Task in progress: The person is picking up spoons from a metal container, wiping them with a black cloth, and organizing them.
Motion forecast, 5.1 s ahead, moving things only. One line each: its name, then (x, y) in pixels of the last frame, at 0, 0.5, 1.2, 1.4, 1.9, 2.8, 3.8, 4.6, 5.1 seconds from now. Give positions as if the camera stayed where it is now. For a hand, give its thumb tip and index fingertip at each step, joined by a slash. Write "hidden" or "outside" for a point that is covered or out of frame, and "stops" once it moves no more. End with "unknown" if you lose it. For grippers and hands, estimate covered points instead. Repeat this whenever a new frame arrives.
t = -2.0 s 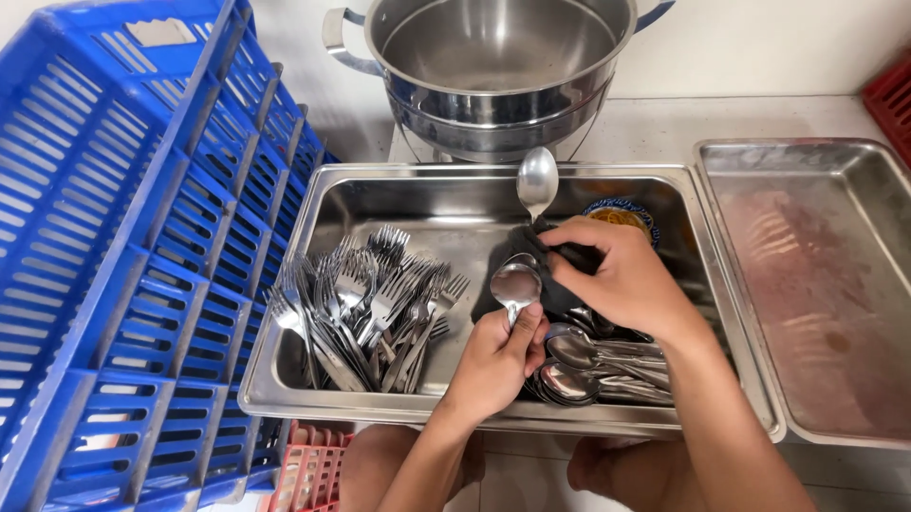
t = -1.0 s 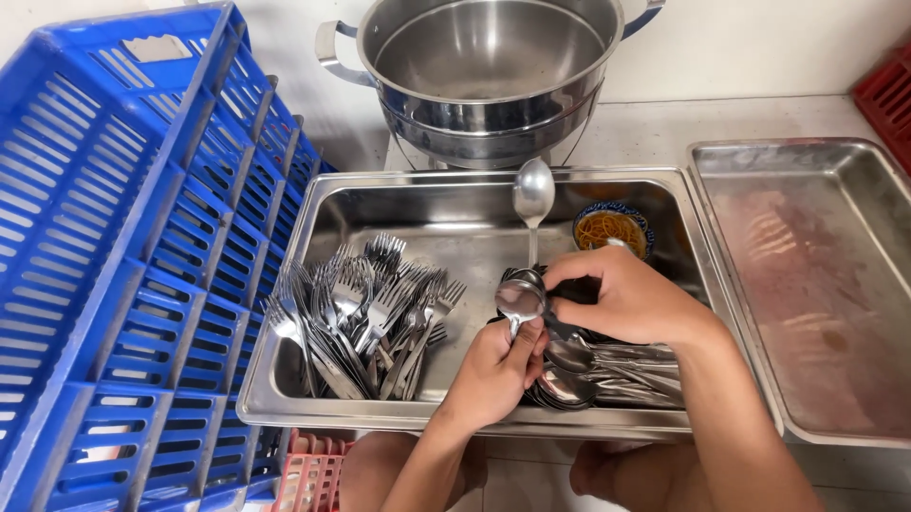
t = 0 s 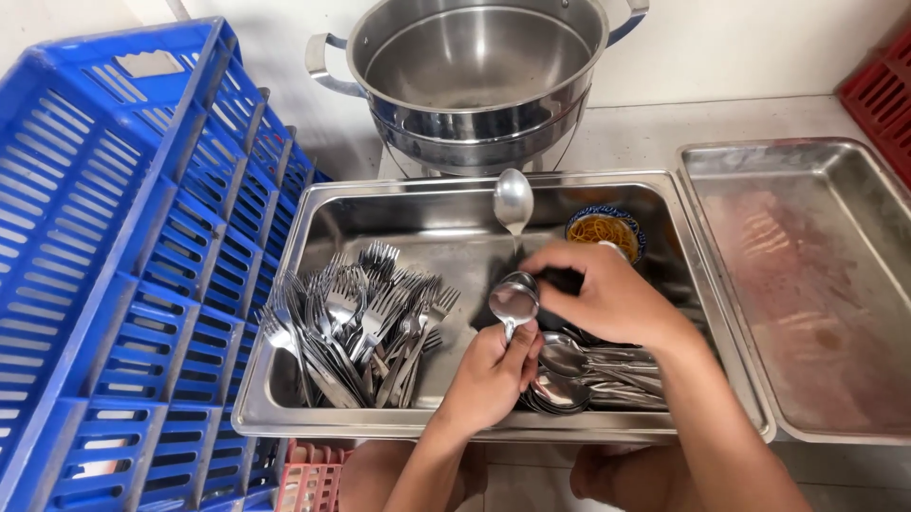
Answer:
black cloth: (555, 282) (522, 260) (558, 293) (528, 266) (532, 278) (530, 273) (524, 276) (515, 270) (509, 267)
right hand: (540, 285)/(522, 272) (537, 280)/(520, 261) (525, 297)/(516, 291) (532, 279)/(518, 272) (537, 285)/(522, 268) (519, 294)/(508, 251) (512, 296)/(523, 226) (531, 278)/(538, 208) (522, 271)/(530, 220)

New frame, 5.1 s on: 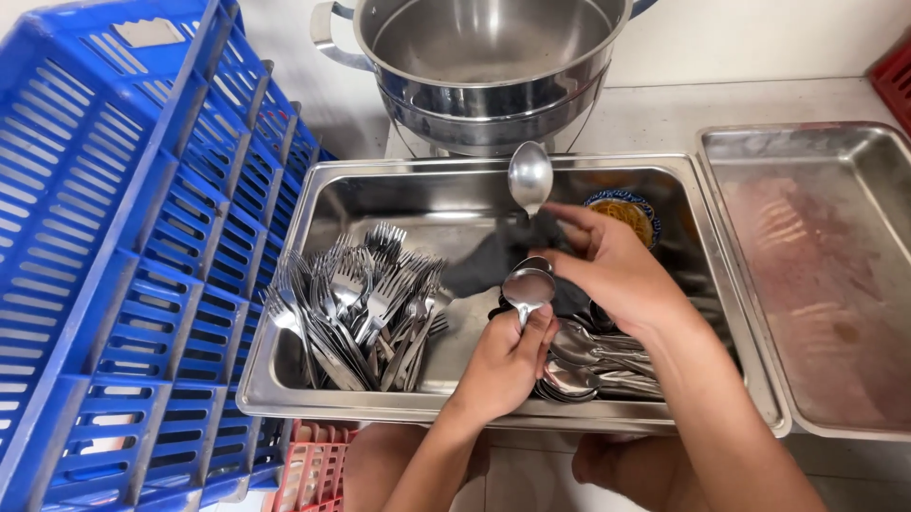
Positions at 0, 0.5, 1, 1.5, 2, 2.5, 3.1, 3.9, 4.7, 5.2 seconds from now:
black cloth: (518, 249) (539, 253) (515, 244) (532, 229) (582, 186) (502, 304) (577, 414) (649, 406) (673, 419) (615, 371)
bunch of steel spoons: (525, 304) (516, 300) (530, 305) (530, 304) (489, 287) (464, 260) (441, 278) (471, 281) (494, 281) (499, 279)
steel spoon: (531, 213) (534, 211) (545, 202) (556, 188) (619, 177) (476, 269) (450, 288) (471, 281) (486, 278) hidden
steel spoon: hidden hidden hidden hidden hidden hidden hidden (594, 357) (604, 347) (592, 296)
left hand: (545, 306)/(550, 353) (537, 300)/(546, 348) (546, 307)/(553, 357) (548, 309)/(553, 357) (490, 272)/(514, 298) (476, 248)/(496, 259) (428, 245)/(457, 286) (463, 257)/(480, 287) (474, 252)/(497, 294) (551, 280)/(549, 276)
right hand: (532, 254)/(542, 201) (535, 266)/(544, 201) (541, 252)/(558, 185) (549, 234)/(568, 182) (604, 188)/(617, 176) (497, 287)/(496, 263) (505, 345)/(531, 331) (581, 333)/(583, 334) (629, 354)/(628, 351) (577, 308)/(580, 304)

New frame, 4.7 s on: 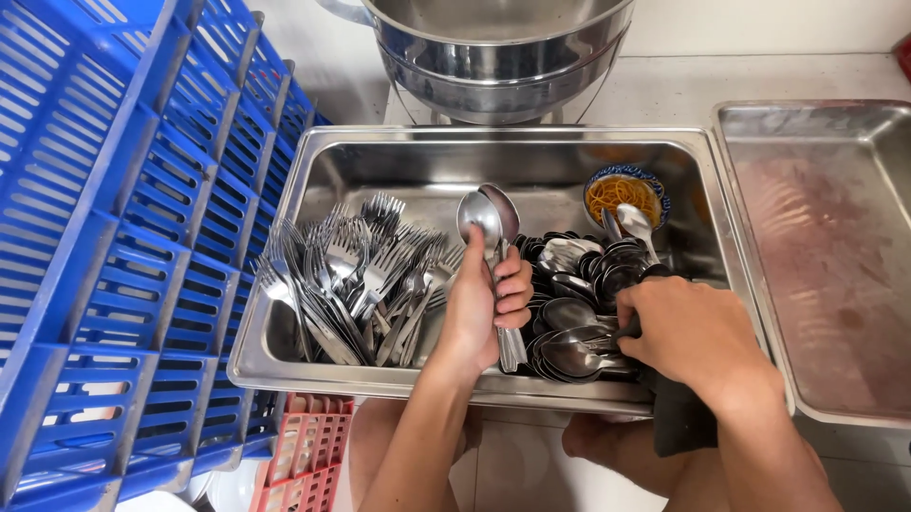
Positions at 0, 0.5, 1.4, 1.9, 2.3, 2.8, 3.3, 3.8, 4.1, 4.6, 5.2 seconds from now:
black cloth: (678, 405) (623, 356) (522, 264) (525, 272) (521, 278) (528, 287) (529, 284) (529, 281) (528, 282) (535, 287) (543, 251)
bunch of steel spoons: (498, 259) (505, 257) (455, 175) (496, 170) (470, 167) (490, 171) (498, 178) (499, 183) (498, 181) (505, 188) (482, 190)
steel spoon: (609, 330) (603, 278) (514, 191) (544, 176) (517, 178) (535, 185) (541, 193) (542, 195) (545, 193) (551, 200) (566, 199)
left hand: (478, 228)/(502, 273) (561, 259)/(557, 255) (525, 168)/(513, 191) (569, 171)/(557, 185) (542, 163)/(533, 178) (561, 182)/(546, 193) (563, 191)/(550, 200) (565, 193)/(551, 203) (569, 198)/(556, 204) (571, 202)/(554, 210) (540, 175)/(521, 209)
right hand: (635, 338)/(634, 334) (587, 290)/(589, 286) (559, 226)/(530, 212) (531, 243)/(521, 230) (524, 263)/(529, 222) (533, 248)/(572, 219) (528, 257)/(567, 231) (536, 249)/(578, 228) (539, 254)/(583, 233) (552, 250)/(598, 230) (547, 225)/(603, 208)

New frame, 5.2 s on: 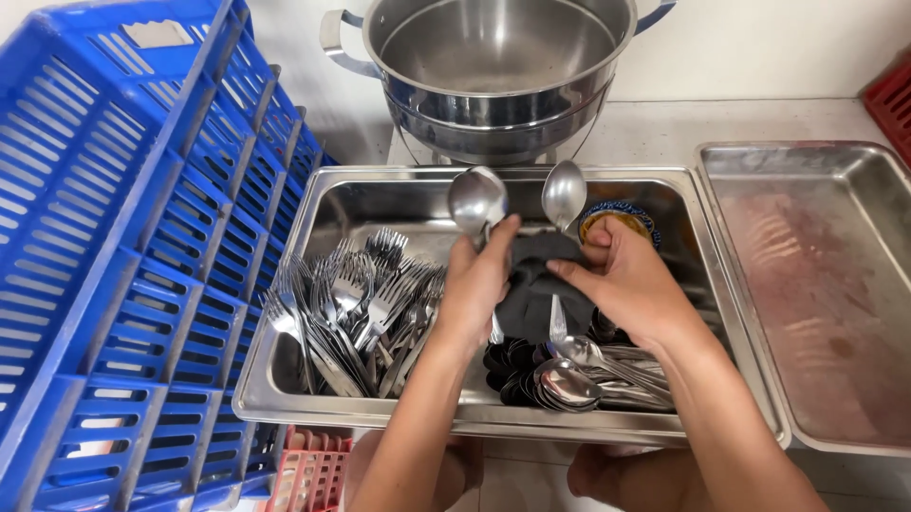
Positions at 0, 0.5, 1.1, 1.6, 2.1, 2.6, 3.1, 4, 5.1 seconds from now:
black cloth: (541, 284) (536, 234) (531, 229) (531, 229) (534, 229) (579, 233) (578, 241) (584, 213) (563, 221)
bunch of steel spoons: (483, 228) (479, 279) (479, 289) (495, 299) (494, 300) (493, 301) (530, 294) (516, 303) (495, 312)
steel spoon: (561, 236) (543, 201) (542, 206) (543, 215) (542, 212) (538, 212) (538, 231) (541, 235) (524, 244)
left hand: (536, 215)/(519, 245) (550, 274)/(532, 273) (551, 286)/(544, 284) (553, 289)/(567, 291) (543, 292)/(544, 305) (546, 286)/(548, 316) (541, 313)/(553, 317) (534, 299)/(547, 322) (522, 307)/(530, 341)
right hand: (544, 260)/(595, 244) (529, 225)/(579, 212) (532, 218)/(583, 204) (526, 230)/(578, 212) (545, 232)/(566, 217) (602, 207)/(582, 187) (553, 222)/(557, 205) (557, 208)/(556, 194) (534, 221)/(541, 206)

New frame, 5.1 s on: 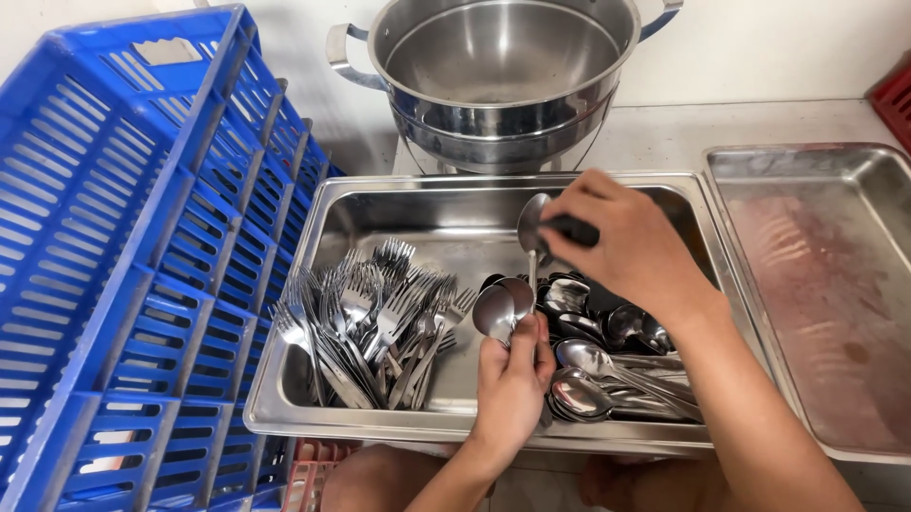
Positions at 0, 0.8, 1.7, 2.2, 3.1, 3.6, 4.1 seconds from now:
black cloth: (572, 230) (576, 230) (572, 252) (572, 248) (572, 242) (577, 244) (581, 240)
left hand: (532, 316)/(541, 351) (546, 324)/(563, 353) (545, 318)/(563, 352) (544, 320)/(560, 353) stops
right hand: (544, 230)/(550, 216) (548, 230)/(553, 217) (546, 253)/(545, 235) (550, 245)/(549, 229) (548, 241)/(546, 227) stops

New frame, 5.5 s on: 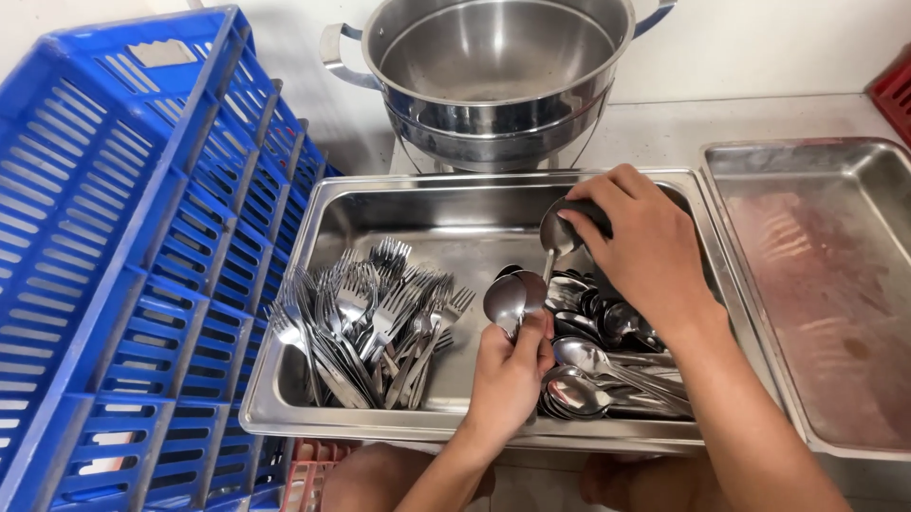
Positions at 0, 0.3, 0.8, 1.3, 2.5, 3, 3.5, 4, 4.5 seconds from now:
black cloth: (588, 216) (588, 231) (585, 237) (592, 243) (583, 301) (524, 326) (576, 334) (621, 360) (615, 357)
bunch of steel spoons: (512, 313) (507, 310) (514, 313) (512, 309) (501, 294) (488, 295) (494, 299) (511, 298) (509, 298)
steel spoon: (551, 256) (552, 253) (549, 255) (552, 253) (537, 294) (496, 307) (490, 296) (524, 292) (525, 290)
left hand: (539, 313)/(550, 344) (539, 308)/(545, 335) (540, 312)/(549, 341) (540, 311)/(549, 334) (505, 280)/(527, 290) (489, 279)/(503, 293) (488, 275)/(497, 309) (518, 285)/(534, 297) (518, 282)/(536, 294)
right hand: (556, 229)/(563, 216) (563, 229)/(566, 216) (559, 232)/(561, 218) (566, 240)/(569, 225) (525, 292)/(533, 276) (498, 320)/(508, 314) (532, 346)/(560, 353) (613, 388)/(628, 369) (612, 372)/(632, 367)

